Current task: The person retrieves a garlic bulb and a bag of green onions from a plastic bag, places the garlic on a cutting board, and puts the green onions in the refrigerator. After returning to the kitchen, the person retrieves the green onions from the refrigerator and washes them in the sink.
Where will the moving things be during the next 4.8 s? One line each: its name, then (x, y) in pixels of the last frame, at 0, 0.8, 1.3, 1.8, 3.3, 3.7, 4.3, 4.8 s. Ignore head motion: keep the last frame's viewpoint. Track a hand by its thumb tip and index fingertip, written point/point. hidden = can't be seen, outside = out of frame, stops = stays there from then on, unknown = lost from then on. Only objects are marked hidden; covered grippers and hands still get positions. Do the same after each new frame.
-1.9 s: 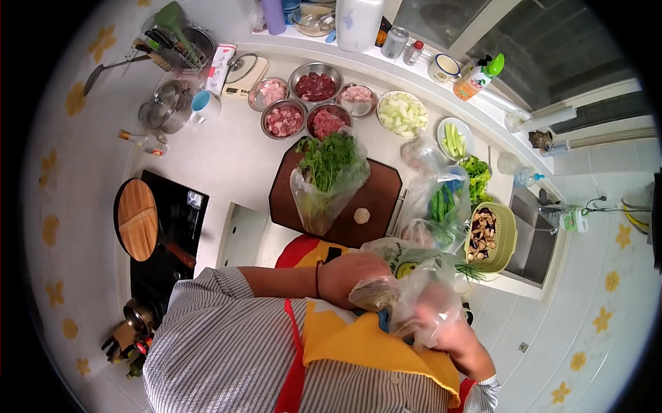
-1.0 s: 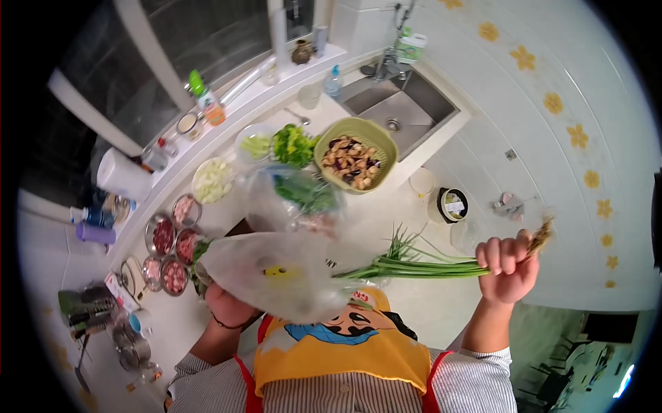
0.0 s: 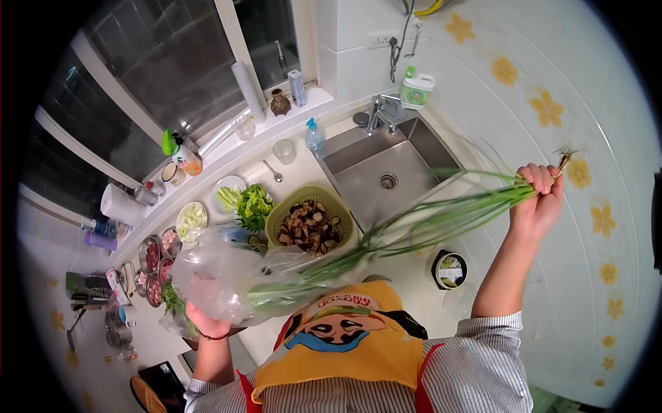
bunch of green onions: (465, 212) (381, 186) (372, 189) stops
clear plastic bag of green onions: (243, 282) (311, 340) (331, 272) (241, 290) (224, 322) (224, 322) hidden hidden
clear plastic bag of cilantro: (172, 301) (172, 301) (172, 301) (172, 301) (172, 301) (178, 307) (231, 287) (246, 276)
large plastic shopping bag of vegetables: (230, 241) (230, 241) (230, 241) (221, 273) (236, 289) (229, 293) (231, 299) (235, 271)
left hand: (194, 288)/(201, 269) (291, 392)/(276, 373) (298, 313)/(289, 295) (244, 300)/(231, 298) (196, 331)/(170, 335) (195, 321)/(196, 326) (224, 321)/(217, 307) (191, 283)/(192, 276)
right hand: (558, 171)/(555, 177) (403, 158)/(400, 163) (373, 284)/(323, 278) (250, 300)/(253, 300) (242, 308)/(247, 287) (243, 317)/(237, 299) (244, 298)/(246, 301) (257, 287)/(262, 288)

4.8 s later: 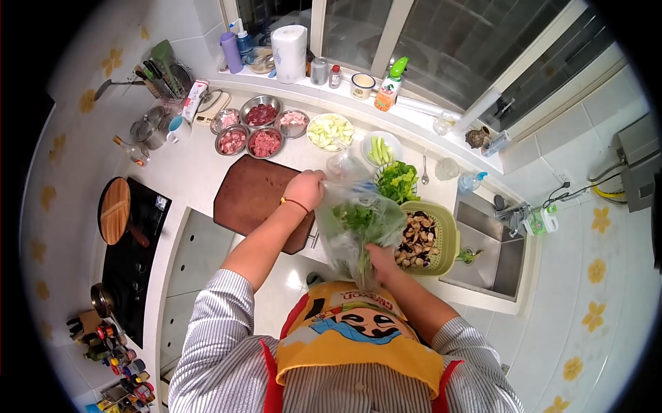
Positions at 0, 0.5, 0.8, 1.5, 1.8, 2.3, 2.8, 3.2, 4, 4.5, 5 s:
clear plastic bag of cilantro: (359, 227) (363, 242) hidden hidden hidden hidden hidden hidden hidden hidden hidden
large plastic shopping bag of vegetables: (357, 215) (357, 231) (352, 233) (368, 243) (373, 270) (232, 220) (170, 151) (180, 155) stops
small clear plastic bag of garlic: (344, 165) (344, 165) (344, 165) (344, 165) (344, 165) (339, 156) (335, 151) (360, 172) (377, 235) stops
left hand: (319, 185)/(324, 180) (326, 228)/(336, 224) (321, 259)/(326, 256) (353, 268)/(360, 247) (415, 300)/(411, 277) (143, 188)/(144, 174) (143, 141)/(144, 142) (162, 138)/(159, 138) (357, 239)/(357, 234) (370, 238)/(363, 236) (369, 253)/(369, 252)
right hand: (363, 245)/(360, 248) (365, 227)/(365, 232) (358, 260)/(375, 258) (418, 277)/(409, 275) (422, 282)/(421, 276) (346, 169)/(348, 160) (348, 165)/(346, 156) (352, 202)/(354, 186) (390, 242)/(389, 236) (393, 242)/(392, 237) (384, 250)/(384, 248)

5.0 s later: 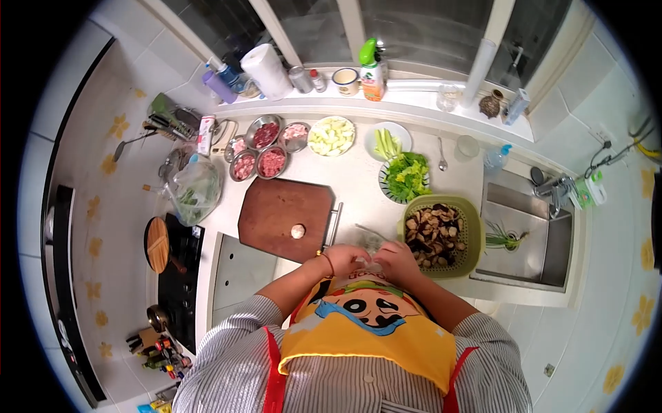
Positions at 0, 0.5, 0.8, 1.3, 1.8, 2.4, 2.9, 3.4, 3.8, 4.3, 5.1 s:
small clear plastic bag of garlic: (367, 248) (368, 246) (360, 245) (351, 245) (349, 231) (332, 225) (339, 231) (339, 229) (338, 227) (345, 223) (316, 206)
garlic bulb: hidden hidden hidden hidden hidden hidden hidden (351, 229) (354, 234) (324, 230) (284, 225)
left hand: (366, 265)/(367, 262) (362, 257)/(361, 256) (348, 234)/(349, 241) (345, 218)/(347, 229) (334, 238)/(342, 228) (350, 244)/(353, 235) (349, 246)/(343, 238) (345, 233)/(342, 222) (354, 234)/(352, 228) (360, 231)/(356, 235) (286, 227)/(277, 214)
right hand: (378, 261)/(378, 259) (369, 267)/(374, 266) (371, 260)/(373, 252) (367, 250)/(368, 248) (366, 249)/(365, 239) (363, 245)/(368, 242) (367, 244)/(372, 223) (357, 232)/(363, 199) (360, 241)/(366, 213) (367, 234)/(373, 210) (355, 304)/(344, 285)

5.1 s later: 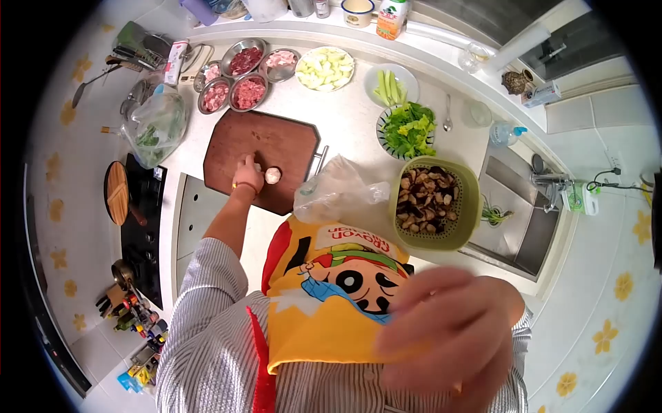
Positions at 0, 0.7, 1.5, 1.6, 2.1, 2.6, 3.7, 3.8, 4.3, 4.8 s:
small clear plastic bag of garlic: (339, 194) (317, 219) (393, 276) (405, 275) (366, 266) (335, 258) (263, 193) (282, 186) (276, 170) (305, 134)
left hand: (260, 171)/(250, 155) (308, 234)/(313, 230) (331, 229)/(333, 232) (327, 229)/(331, 228) (379, 274)/(384, 266) (342, 244)/(341, 232) (265, 184)/(274, 193) (268, 181)/(273, 193) (144, 132)/(124, 119) (145, 112)/(145, 104)
right hand: (399, 362)/(397, 353) (350, 206)/(344, 212) (354, 254)/(354, 251) (357, 253)/(353, 258) (345, 278)/(335, 265) (350, 232)/(336, 214) (287, 198)/(299, 200) (306, 196)/(318, 202) (313, 148)/(313, 162) (306, 165)/(313, 169)

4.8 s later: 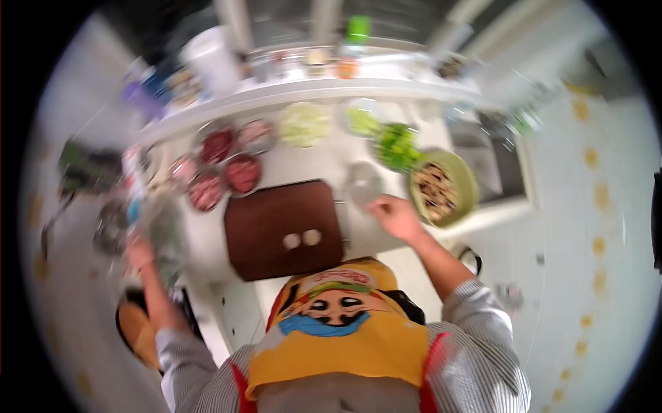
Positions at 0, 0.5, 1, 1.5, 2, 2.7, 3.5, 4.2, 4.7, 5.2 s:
large plastic shopping bag of vegetables: (163, 235) (196, 278) (525, 332) (529, 360) outside outside outside outside outside outside
small clear plastic bag of garlic: (364, 184) (418, 224) hidden hidden hidden hidden hidden hidden hidden hidden
left hand: (138, 235)/(133, 227) (102, 275)/(95, 252) (563, 328)/(558, 321) (545, 360)/(543, 359) outside outside outside outside outside outside
right hand: (374, 208)/(376, 209) (451, 298)/(452, 298) (479, 363)/(476, 362) (484, 387)/(480, 388) outside outside outside outside outside outside

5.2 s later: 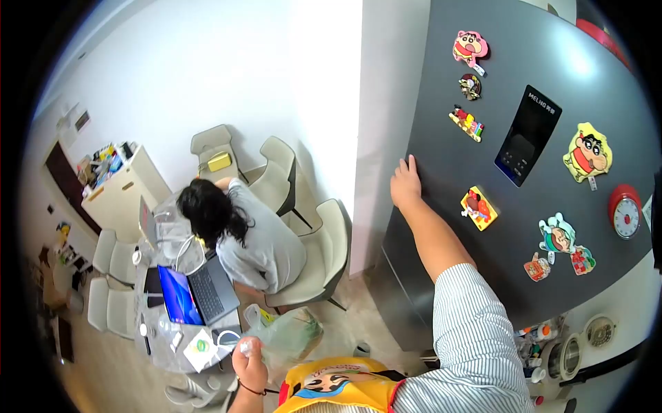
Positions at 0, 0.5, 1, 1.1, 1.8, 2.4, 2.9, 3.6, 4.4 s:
large plastic shopping bag of vegetables: (288, 335) (282, 285) (233, 279) (245, 292) (335, 361) (373, 254) (435, 230) (483, 157) (495, 162)
dark gray upper refrigerator door: (517, 181) (513, 169) (596, 231) (589, 360) (594, 405) stops
left hand: (254, 341)/(260, 348) (257, 273)/(260, 278) (244, 262)/(245, 268) (251, 268)/(251, 275) (341, 332)/(339, 336) (367, 320)/(375, 323) (393, 220)/(414, 208) (451, 148)/(455, 131) (479, 153)/(487, 139)
right hand: (395, 189)/(397, 178) (354, 192)/(361, 186) (336, 375)/(340, 370) (344, 405)/(353, 399) outside (356, 302)/(372, 292) (472, 237)/(467, 231) (489, 155)/(498, 154) (495, 164)/(508, 149)

